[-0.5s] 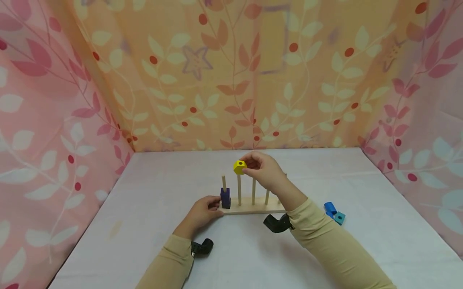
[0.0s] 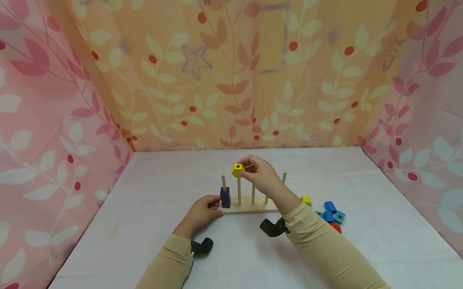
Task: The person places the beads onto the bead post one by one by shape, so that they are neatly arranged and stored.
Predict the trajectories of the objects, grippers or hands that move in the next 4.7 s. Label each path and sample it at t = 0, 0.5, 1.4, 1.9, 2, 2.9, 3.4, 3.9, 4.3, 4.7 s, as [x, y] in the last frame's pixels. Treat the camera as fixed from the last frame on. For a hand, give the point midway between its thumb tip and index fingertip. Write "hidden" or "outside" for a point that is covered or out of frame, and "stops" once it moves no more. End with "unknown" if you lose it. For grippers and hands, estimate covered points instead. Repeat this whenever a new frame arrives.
yellow wooden bead: [238, 170] [238, 175] [239, 190] [239, 196] [239, 197] [239, 201] stops
right hand: [237, 170] [240, 172] [241, 191] [241, 196] [241, 197] [241, 200] [242, 199] [250, 186] [265, 176] [294, 175]

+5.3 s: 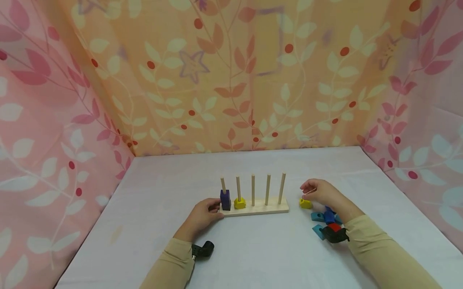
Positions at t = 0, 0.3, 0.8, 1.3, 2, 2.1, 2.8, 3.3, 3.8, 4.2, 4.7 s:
yellow wooden bead: [306, 203] [305, 202] [306, 198] [302, 171] [274, 160] [266, 161] [240, 167] [236, 173] [237, 180] [238, 185] [239, 194]
right hand: [301, 195] [302, 204] [303, 199] [300, 173] [272, 161] [264, 161] [238, 169] [234, 173] [239, 174] [239, 186] [239, 193]

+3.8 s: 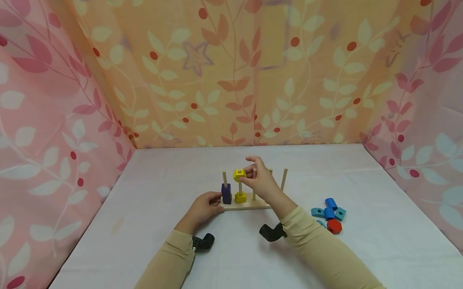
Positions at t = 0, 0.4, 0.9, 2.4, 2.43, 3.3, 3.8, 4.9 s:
yellow wooden bead: [239, 175] [240, 181] [240, 189] stops
red wooden bead: [334, 226] [334, 226] [334, 226] [334, 226] [334, 226] [334, 226] [335, 227] [330, 217]
right hand: [241, 169] [241, 182] [241, 188] [292, 188] [296, 188] [336, 216] [335, 226] [330, 220]

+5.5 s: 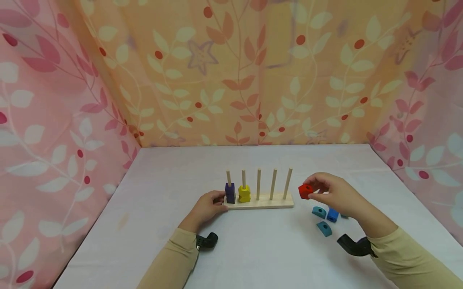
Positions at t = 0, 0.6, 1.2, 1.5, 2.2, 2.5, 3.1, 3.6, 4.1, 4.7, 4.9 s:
red wooden bead: [305, 191] [265, 166] [247, 162] [244, 165] [243, 171] [243, 175] [244, 183] stops
right hand: [305, 192] [265, 167] [247, 163] [243, 165] [247, 164] [245, 172] [246, 183] [246, 182] [256, 184] [296, 188] [312, 190]

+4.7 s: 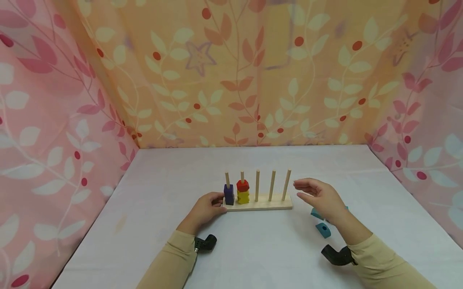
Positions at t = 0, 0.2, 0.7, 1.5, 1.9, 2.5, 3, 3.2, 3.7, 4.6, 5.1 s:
blue cylindrical bead: [332, 216] [332, 216] [332, 216] [331, 223] [333, 225] [321, 200] [304, 181] [298, 171] [273, 165] [259, 167] [259, 173]
right hand: [295, 189] [310, 191] [333, 210] [330, 226] [331, 228] [317, 203] [302, 184] [295, 174] [270, 168] [256, 169] [258, 170]

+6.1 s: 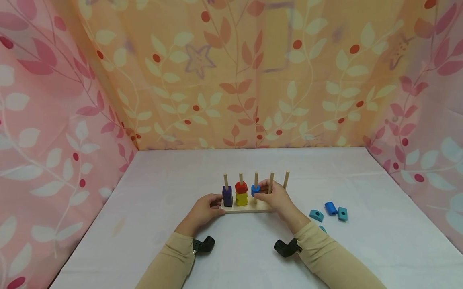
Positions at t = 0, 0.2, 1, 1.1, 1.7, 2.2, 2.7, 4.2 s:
blue cylindrical bead: [255, 190] [256, 192] [255, 200] stops
blue cylindrical bead: [331, 208] [331, 208] [331, 208] [331, 208] [331, 208] [331, 208] [331, 208] [326, 194]
right hand: [255, 192] [256, 194] [257, 198] [257, 197] [271, 191] [312, 190] [329, 201] [323, 195]

